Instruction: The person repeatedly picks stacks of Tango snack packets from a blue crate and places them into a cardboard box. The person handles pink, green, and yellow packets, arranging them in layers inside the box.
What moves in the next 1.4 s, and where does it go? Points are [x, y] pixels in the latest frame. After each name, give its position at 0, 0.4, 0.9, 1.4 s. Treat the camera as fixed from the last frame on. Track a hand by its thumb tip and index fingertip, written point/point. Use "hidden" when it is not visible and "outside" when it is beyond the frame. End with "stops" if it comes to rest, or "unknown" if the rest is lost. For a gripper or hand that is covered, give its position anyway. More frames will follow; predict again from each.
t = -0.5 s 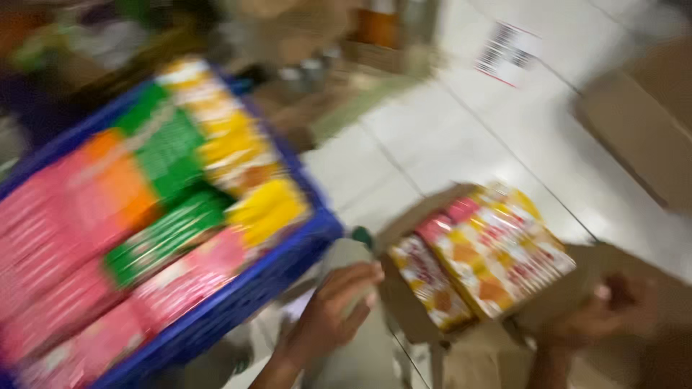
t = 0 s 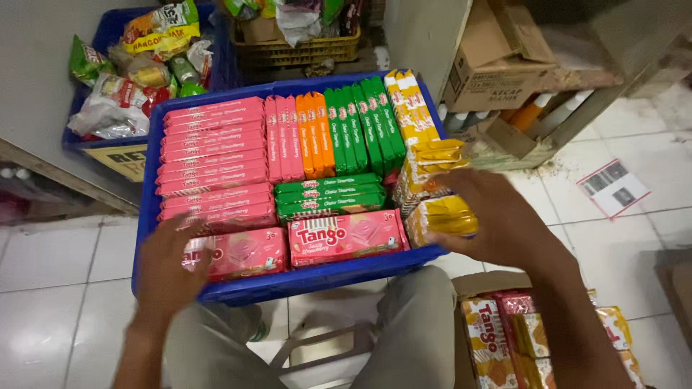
blue plastic crate of Tango packets: [294, 189] [306, 190] [327, 177] [326, 180]
left hand: [211, 251]/[207, 226] [173, 229]/[153, 199] [150, 219]/[159, 207] [140, 218]/[151, 206]
right hand: [434, 241]/[434, 186] [367, 242]/[355, 203] [239, 274]/[252, 237] [216, 282]/[241, 251]

